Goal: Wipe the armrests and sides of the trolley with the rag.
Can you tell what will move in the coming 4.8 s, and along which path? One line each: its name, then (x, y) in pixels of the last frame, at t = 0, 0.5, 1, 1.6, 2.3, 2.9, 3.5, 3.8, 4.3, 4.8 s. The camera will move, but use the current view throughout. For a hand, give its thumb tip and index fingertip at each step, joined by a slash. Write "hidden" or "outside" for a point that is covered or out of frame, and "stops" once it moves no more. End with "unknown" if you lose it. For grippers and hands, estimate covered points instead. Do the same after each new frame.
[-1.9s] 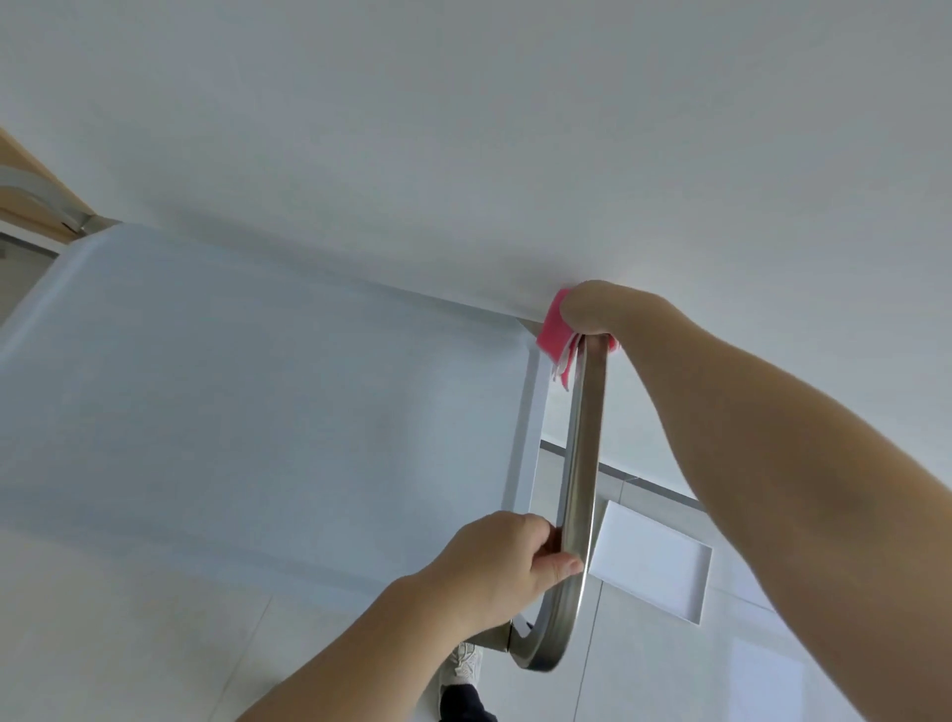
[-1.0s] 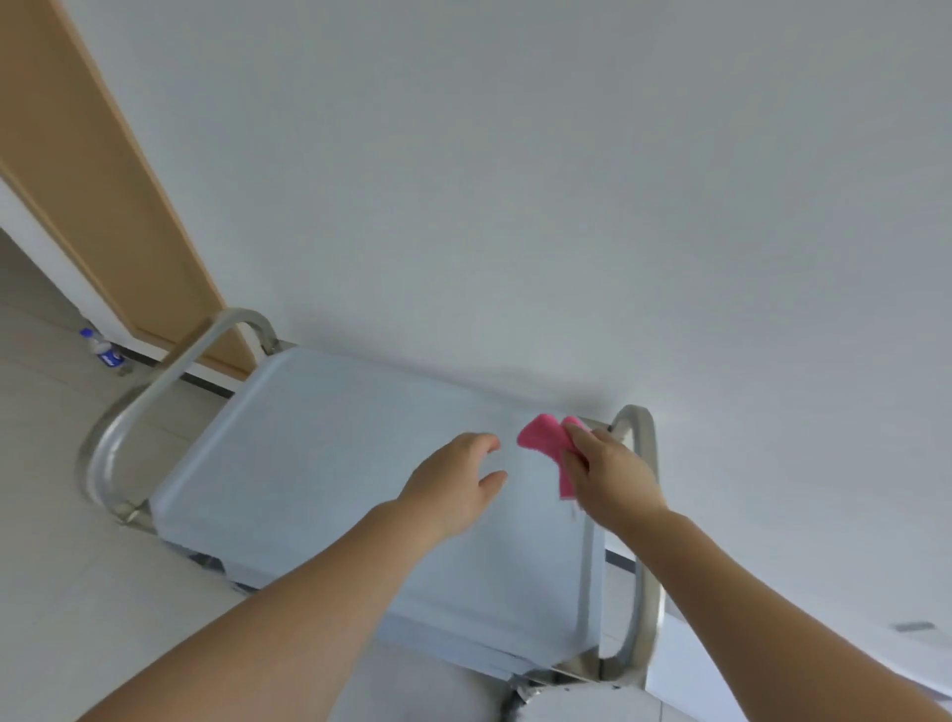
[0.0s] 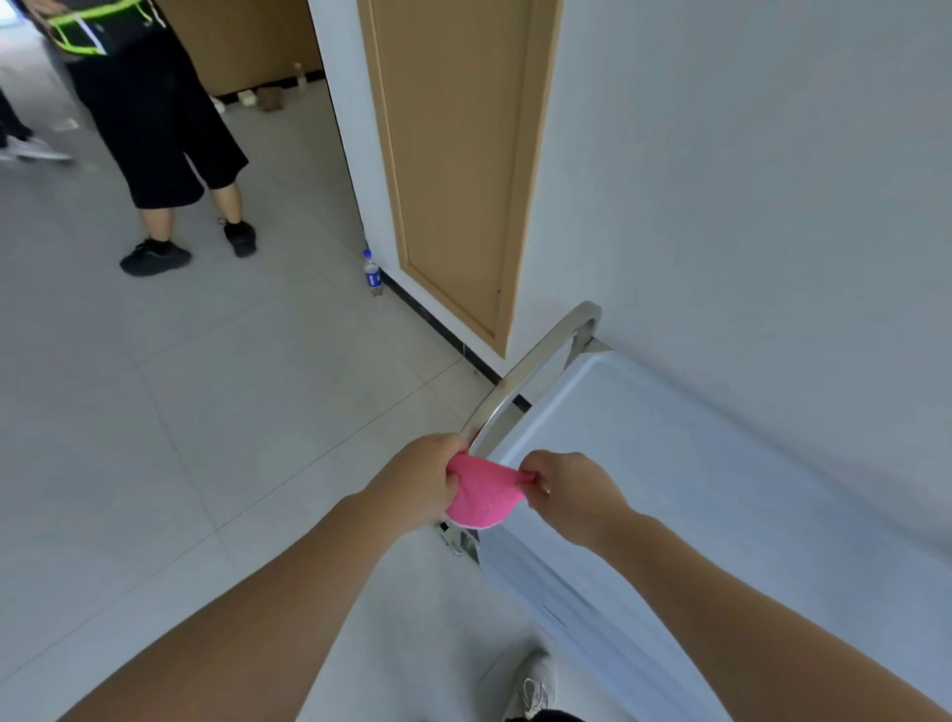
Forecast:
pink rag: (483, 490) (472, 452) (484, 430) (508, 417) (570, 352) (590, 320) (598, 332) (611, 320) (558, 345) (651, 459)
left hand: (453, 470)/(467, 463) (482, 462)/(452, 414) (494, 431)/(479, 428) (530, 387)/(509, 367) (588, 322)/(577, 309) (577, 335)/(591, 297) (595, 317)/(585, 331) (597, 314)/(590, 323) (548, 355)/(556, 328) (648, 477)/(671, 423)
right hand: (531, 474)/(522, 480) (504, 457)/(486, 451) (557, 476)/(548, 458) (627, 467)/(607, 447) (620, 423)/(608, 407) (608, 397)/(598, 384) (636, 390)/(627, 383) (641, 391)/(632, 383) (624, 401)/(613, 390) (665, 477)/(669, 477)

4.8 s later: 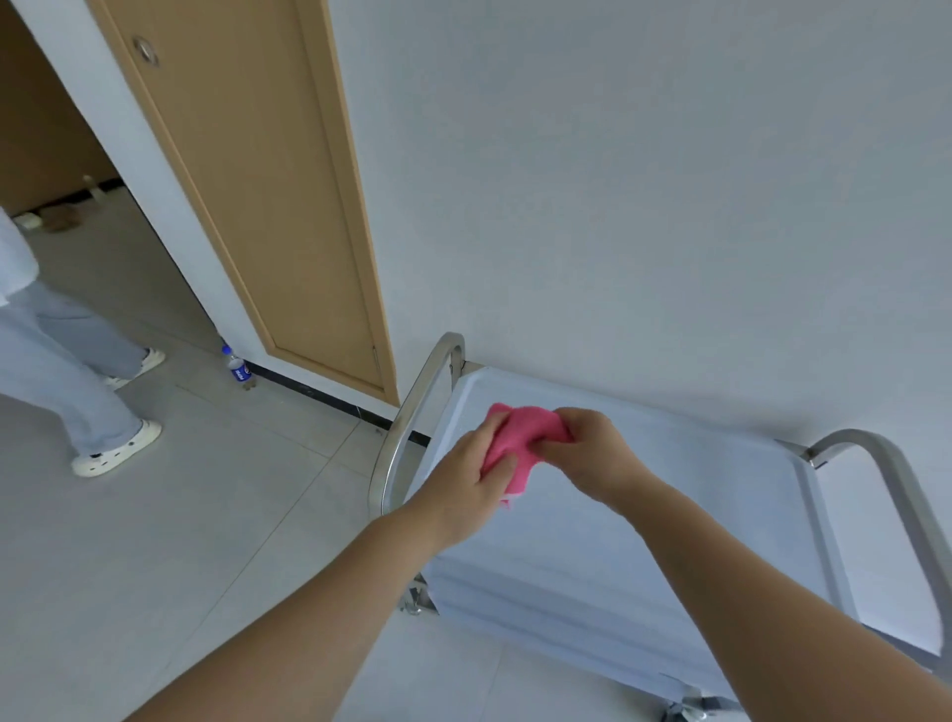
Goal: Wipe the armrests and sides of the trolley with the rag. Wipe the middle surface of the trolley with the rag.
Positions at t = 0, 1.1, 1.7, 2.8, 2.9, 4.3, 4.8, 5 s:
pink rag: (519, 439) outside (649, 648) (662, 645) (662, 644) (720, 537) (688, 556) (666, 590)
left hand: (518, 452)/(522, 406) (484, 689)/(489, 683) (620, 615)/(617, 618) (602, 640)/(600, 638) (608, 644)/(608, 637) (586, 625)/(595, 622) stops
right hand: (535, 449)/(539, 448) outside (697, 649)/(685, 642) (672, 663)/(663, 633) (670, 661)/(661, 629) (702, 528)/(706, 511) (680, 551)/(679, 530) (662, 586)/(656, 563)

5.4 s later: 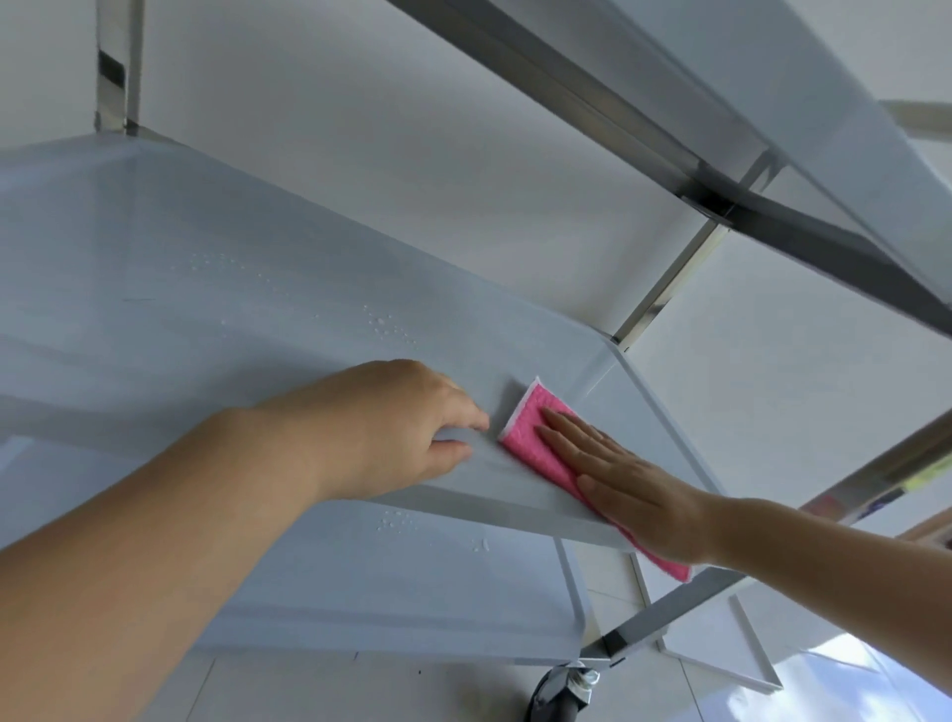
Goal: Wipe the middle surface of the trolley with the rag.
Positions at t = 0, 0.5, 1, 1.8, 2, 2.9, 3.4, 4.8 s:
pink rag: (573, 464) (560, 396) (561, 339) (498, 390) (483, 438) (468, 332) (475, 302) hidden
left hand: (474, 442)/(488, 431) (463, 449)/(444, 459) (393, 413)/(393, 413) (349, 395)/(333, 410) (345, 380)/(320, 394) (227, 362)/(225, 375) (225, 359)/(239, 367) unknown
right hand: (573, 471)/(541, 424) (555, 396)/(532, 362) (542, 316)/(529, 306) (488, 383)/(465, 342) (471, 440)/(433, 394) (453, 320)/(438, 286) (456, 277)/(449, 262) unknown

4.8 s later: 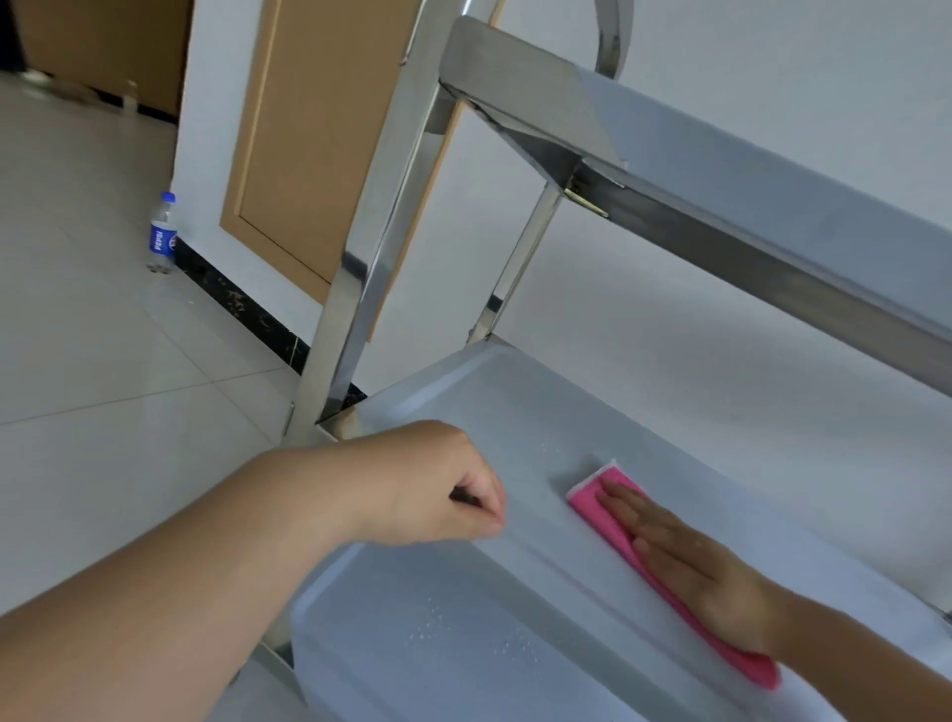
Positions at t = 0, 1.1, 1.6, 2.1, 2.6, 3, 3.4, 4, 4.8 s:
pink rag: hidden (571, 497) (535, 559) (559, 437) (564, 404) (490, 413) (513, 389) (506, 370) (446, 431)

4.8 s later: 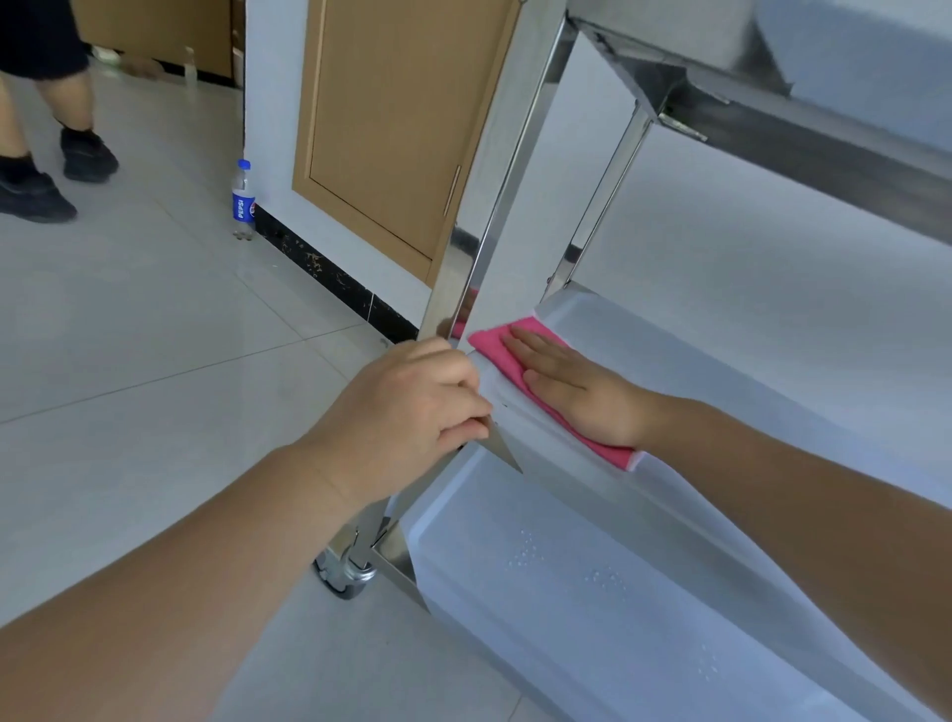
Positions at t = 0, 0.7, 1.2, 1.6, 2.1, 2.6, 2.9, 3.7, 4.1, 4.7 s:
pink rag: (547, 381) (525, 441) (508, 424) (484, 416) (510, 421) (476, 401) (525, 432) (774, 609) outside outside
left hand: (482, 432)/(482, 413) (392, 504)/(394, 509) (390, 475)/(392, 482) (305, 516)/(307, 524) (325, 570)/(326, 572) (343, 577)/(333, 588) (418, 600)/(387, 627) outside outside outside
right hand: (524, 373)/(506, 333) (506, 456)/(471, 384) (499, 445)/(477, 376) (465, 455)/(408, 411) (477, 471)/(424, 405) (430, 448)/(375, 387) (480, 482)/(427, 421) (735, 665)/(667, 580) outside/(819, 679) outside

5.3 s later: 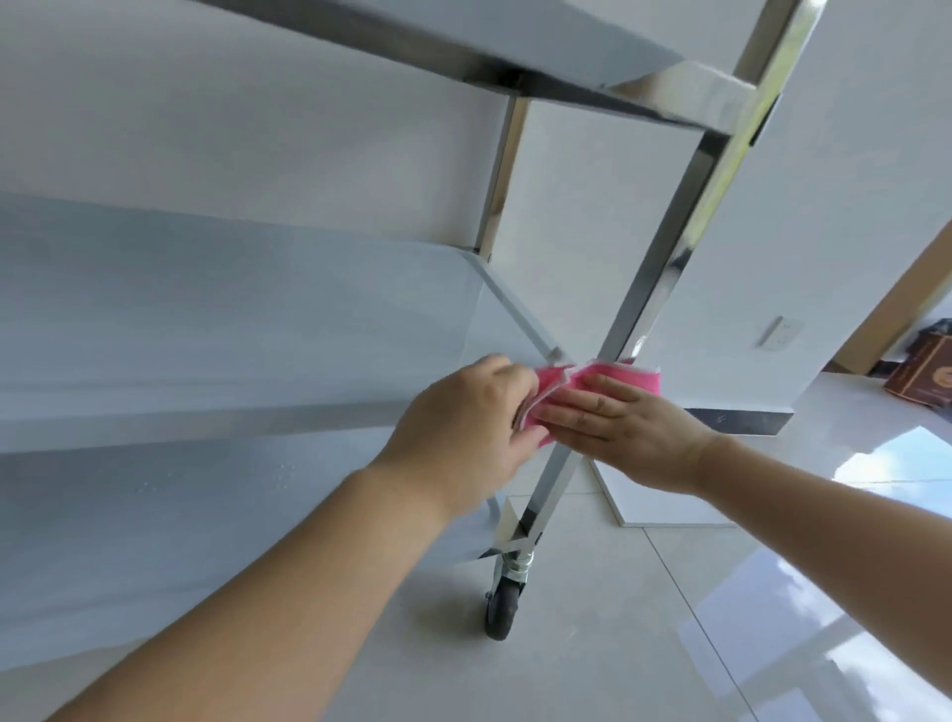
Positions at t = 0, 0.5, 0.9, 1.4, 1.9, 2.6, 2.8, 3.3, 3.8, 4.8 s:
pink rag: (586, 392) (606, 385) (595, 383) (596, 335) (669, 186) (620, 356) (562, 349) (53, 397) hidden hidden
left hand: (544, 422)/(530, 400) (570, 375)/(580, 374) (568, 363)/(572, 365) (538, 378)/(565, 365) (494, 353)/(533, 331) (480, 365)/(508, 341) (517, 371)/(515, 302) outside unknown
right hand: (582, 427)/(539, 413) (627, 421)/(605, 391) (585, 390)/(603, 368) (613, 328)/(621, 319) (698, 159)/(706, 164) (627, 358)/(642, 343) (569, 364)/(577, 326) (83, 439)/(78, 347) unknown

